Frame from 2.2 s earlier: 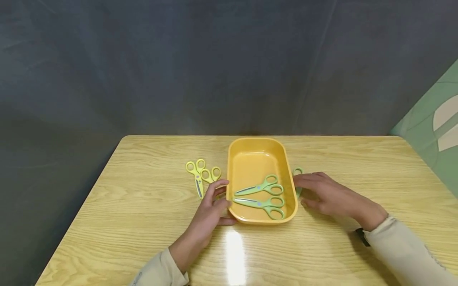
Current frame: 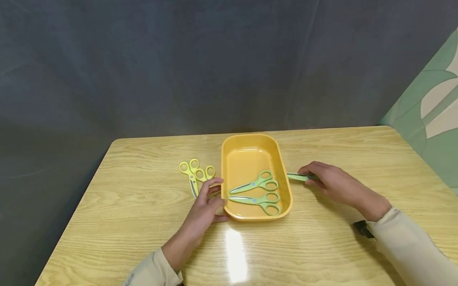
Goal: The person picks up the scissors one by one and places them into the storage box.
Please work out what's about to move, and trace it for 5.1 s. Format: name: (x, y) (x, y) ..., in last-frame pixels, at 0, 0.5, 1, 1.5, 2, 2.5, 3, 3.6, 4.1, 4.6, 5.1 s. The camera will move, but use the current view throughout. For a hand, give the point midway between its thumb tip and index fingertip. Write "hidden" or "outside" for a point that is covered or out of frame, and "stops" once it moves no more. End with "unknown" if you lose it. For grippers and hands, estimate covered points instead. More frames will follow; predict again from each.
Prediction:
green scissors: (308, 178) (306, 179) (308, 182) (308, 180) (308, 173) (308, 169) (298, 166) (282, 163) (270, 166) (259, 172) (253, 174)
right hand: (308, 179) (306, 179) (308, 181) (305, 178) (308, 174) (310, 171) (299, 168) (285, 166) (273, 168) (263, 174) (254, 176)

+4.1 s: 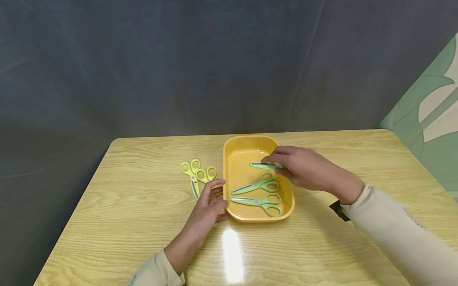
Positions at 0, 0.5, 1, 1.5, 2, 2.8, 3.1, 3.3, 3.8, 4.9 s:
green scissors: (272, 167) (261, 173) (255, 174) (254, 178) (253, 181) (253, 183) (254, 180) stops
right hand: (275, 169) (264, 175) (255, 177) (252, 180) (252, 182) (252, 183) (254, 182) (259, 179) (283, 171) (299, 178)

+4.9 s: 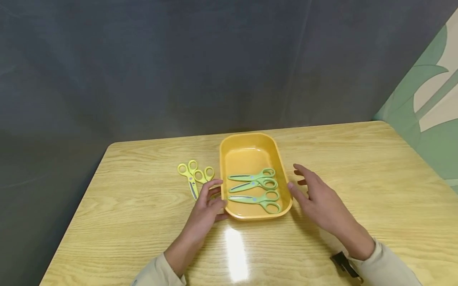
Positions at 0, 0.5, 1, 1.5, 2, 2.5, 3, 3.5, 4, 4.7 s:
left hand: (229, 189) (229, 190) (229, 191) (229, 190) (228, 191) (218, 183) (190, 169) (204, 183) (213, 192) (201, 180)
right hand: (296, 174) (292, 178) (291, 183) (291, 184) (289, 188) stops

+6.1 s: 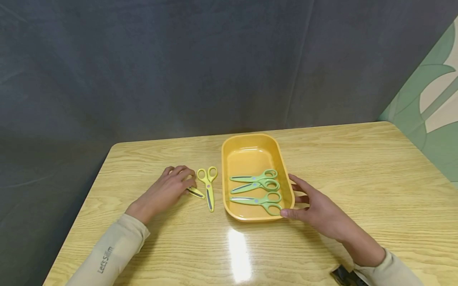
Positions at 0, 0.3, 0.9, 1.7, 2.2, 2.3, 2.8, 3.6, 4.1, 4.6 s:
yellow scissors: (188, 188) (187, 184) (187, 182) (187, 183) (189, 184) (189, 183) (193, 178) (209, 169) (220, 163) (234, 159)
left hand: (197, 191) (196, 186) (197, 182) (198, 181) (201, 180) (201, 180) (204, 175) (221, 166) (232, 161) (245, 158)

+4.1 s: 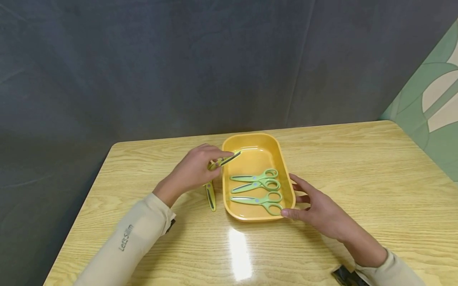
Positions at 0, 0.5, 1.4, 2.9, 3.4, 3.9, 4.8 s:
yellow scissors: (220, 164) (234, 159) (249, 163) (251, 170) (252, 173) stops
left hand: (233, 161) (246, 157) (261, 160) (262, 168) (260, 173) stops

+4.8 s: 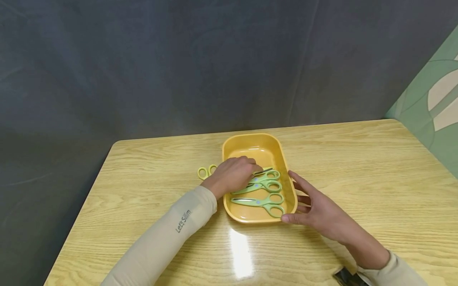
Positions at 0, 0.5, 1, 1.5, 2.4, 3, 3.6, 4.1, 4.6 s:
yellow scissors: (208, 176) (208, 176) (208, 176) (208, 176) (212, 191) (207, 194) (204, 191) stops
left hand: (262, 173) (264, 169) (251, 160) (219, 163) (221, 195) (219, 192) (215, 188) stops

